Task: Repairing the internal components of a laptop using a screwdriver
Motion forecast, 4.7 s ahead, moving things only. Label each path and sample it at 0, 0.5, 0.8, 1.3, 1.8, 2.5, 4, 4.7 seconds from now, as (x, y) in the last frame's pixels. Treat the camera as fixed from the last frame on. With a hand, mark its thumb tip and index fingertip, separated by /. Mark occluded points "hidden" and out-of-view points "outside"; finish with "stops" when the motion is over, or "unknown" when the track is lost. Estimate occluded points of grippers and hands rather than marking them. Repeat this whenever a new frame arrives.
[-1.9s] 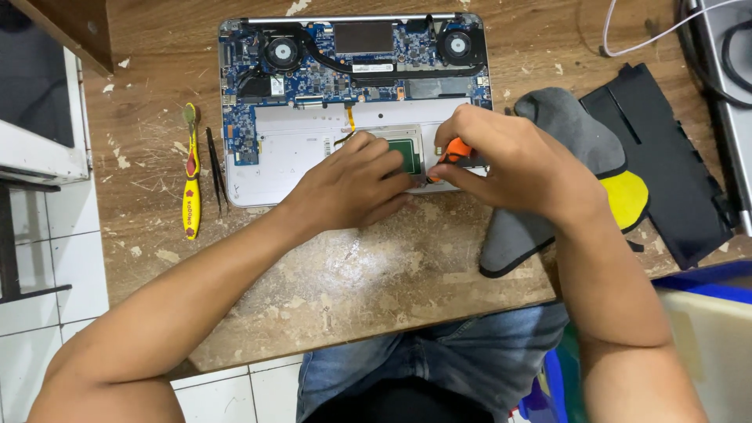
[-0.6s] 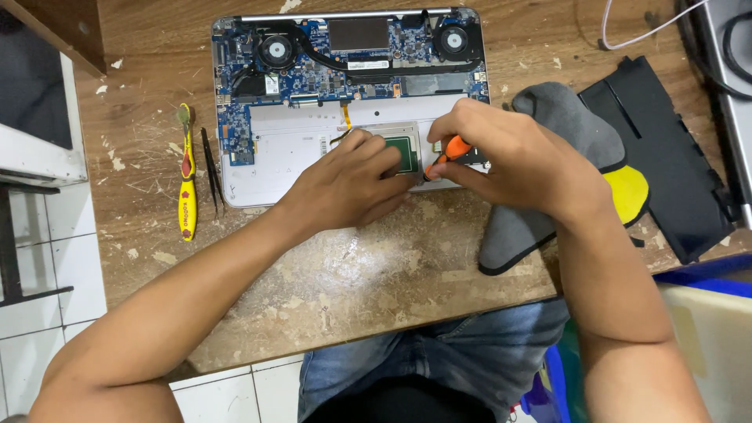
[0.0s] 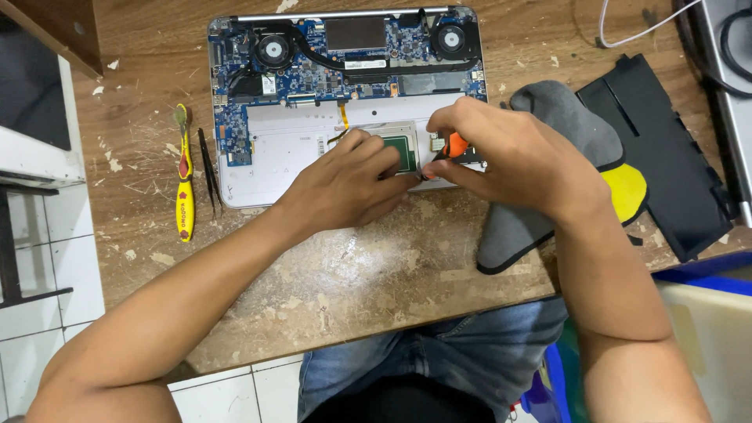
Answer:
left hand: (405, 189)/(412, 176) (406, 189)/(412, 177) (406, 187)/(414, 178) (408, 188)/(392, 185) (407, 194)/(400, 183) (410, 200)/(411, 177) (405, 198)/(406, 186) (406, 187)/(400, 186)

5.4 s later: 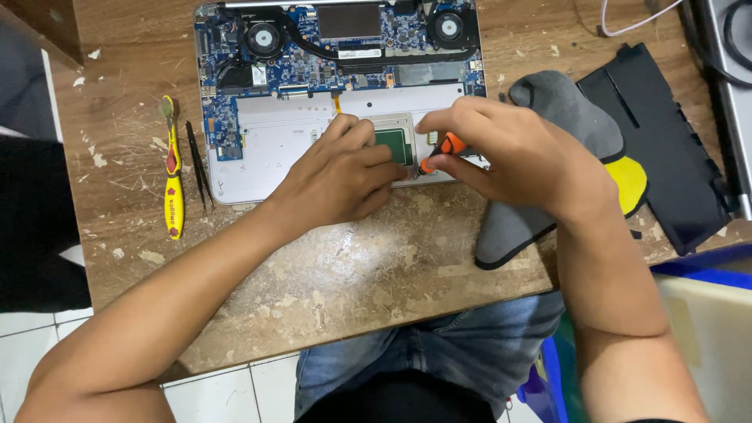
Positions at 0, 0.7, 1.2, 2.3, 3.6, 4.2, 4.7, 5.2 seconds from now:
left hand: (392, 178)/(412, 175) (399, 176)/(405, 176) (395, 174)/(416, 174) (401, 180)/(413, 177) (408, 181)/(402, 177) (402, 183)/(410, 174) stops
right hand: (436, 160)/(425, 131) (446, 165)/(423, 142) (447, 161)/(426, 141) (442, 160)/(432, 132) (445, 164)/(429, 151) (449, 166)/(430, 153) (438, 164)/(432, 139) (435, 162)/(430, 122)

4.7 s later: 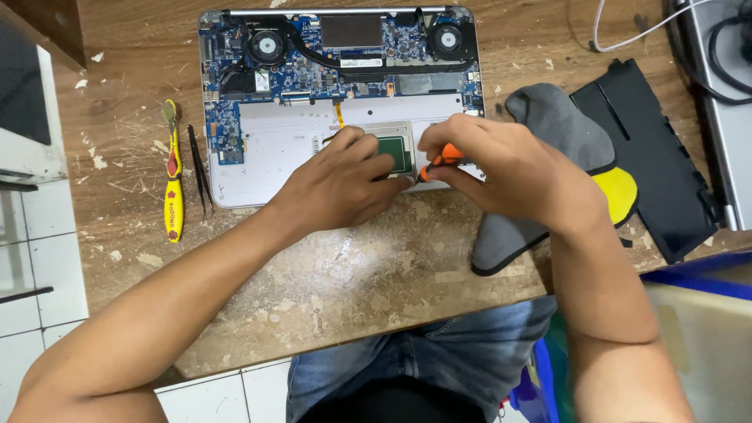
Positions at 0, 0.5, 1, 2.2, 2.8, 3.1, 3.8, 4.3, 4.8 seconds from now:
right hand: (438, 172)/(432, 148) (435, 171)/(431, 132) (429, 178)/(430, 131) (430, 170)/(430, 141) (441, 177)/(426, 152) (439, 180)/(430, 136) (432, 171)/(430, 137) (431, 170)/(430, 138) (425, 173)/(421, 154)

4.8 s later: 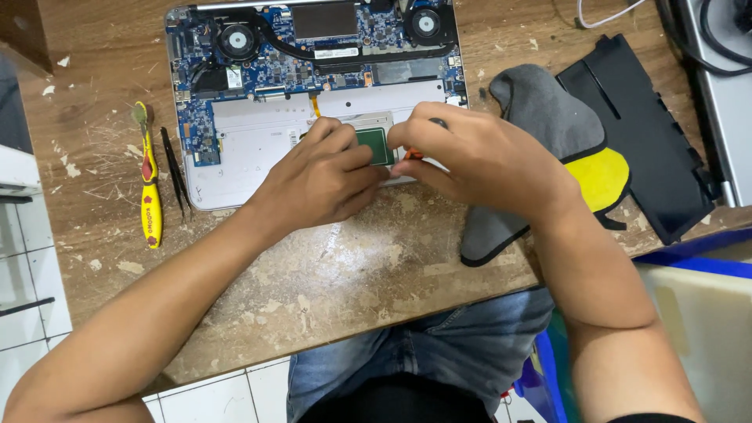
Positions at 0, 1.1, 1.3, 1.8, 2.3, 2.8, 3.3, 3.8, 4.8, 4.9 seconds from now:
orange and black screwdriver: (417, 150) (428, 141) (431, 149) (430, 148) (430, 144) (435, 124) (421, 108) (406, 103) (394, 100) (394, 100)
left hand: (384, 181)/(378, 178) (383, 180)/(392, 172) (384, 181)/(395, 172) (387, 185)/(392, 175) (389, 187)/(390, 177) (378, 177)/(383, 166) (361, 174)/(357, 163) (343, 161)/(340, 153) (322, 138)/(317, 127) (321, 131)/(316, 122)
right hand: (403, 164)/(397, 145) (406, 157)/(434, 128) (415, 160)/(436, 147) (425, 150)/(431, 149) (423, 153)/(421, 139) (421, 140)/(427, 116) (407, 124)/(421, 94) (399, 112)/(419, 92) (394, 107)/(412, 90) (395, 107)/(414, 91)

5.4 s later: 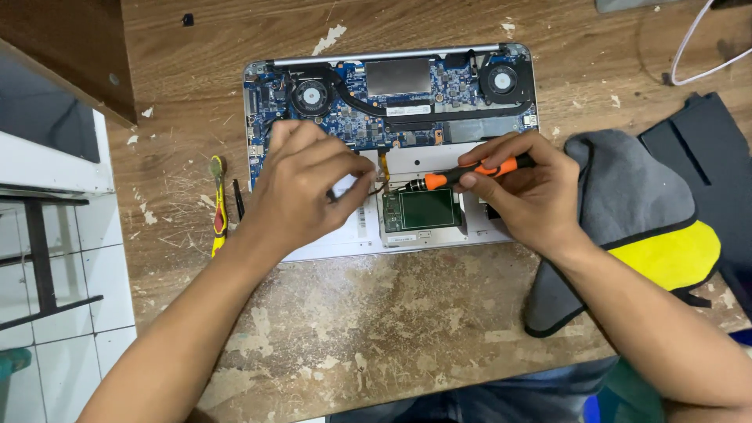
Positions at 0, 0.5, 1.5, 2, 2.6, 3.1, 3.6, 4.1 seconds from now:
orange and black screwdriver: (468, 173) (456, 182) (455, 183) (476, 171) (508, 180) (509, 185) (506, 191) (507, 185)
left hand: (378, 176)/(368, 174) (369, 171)/(358, 169) (355, 169)/(344, 171) (384, 198)/(386, 190) (445, 255)/(432, 242) (447, 274)/(436, 263) (449, 279)/(439, 262) (458, 285)/(453, 266)
right hand: (466, 179)/(490, 168) (455, 187)/(470, 176) (454, 190)/(469, 177) (474, 176)/(505, 148) (492, 179)/(516, 134) (489, 185)/(524, 136) (481, 188)/(508, 146) (483, 184)/(504, 144)

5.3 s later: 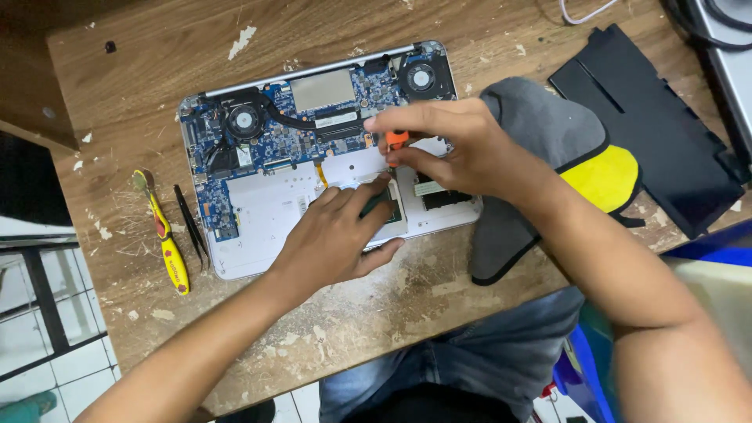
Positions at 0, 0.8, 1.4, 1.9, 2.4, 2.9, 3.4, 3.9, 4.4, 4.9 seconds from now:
left hand: (403, 237)/(391, 211) (402, 220)/(392, 201) (398, 219)/(388, 202) (394, 221)/(389, 204) (394, 225)/(391, 204) (395, 223)/(389, 200) (396, 222)/(389, 200) (396, 221)/(387, 195) stops
right hand: (384, 151)/(366, 122) (383, 170)/(360, 133) (387, 160)/(370, 115) (388, 155)/(371, 104) (394, 156)/(376, 114) (398, 157)/(375, 129) (395, 158)/(373, 122) (393, 161)/(371, 121) stops

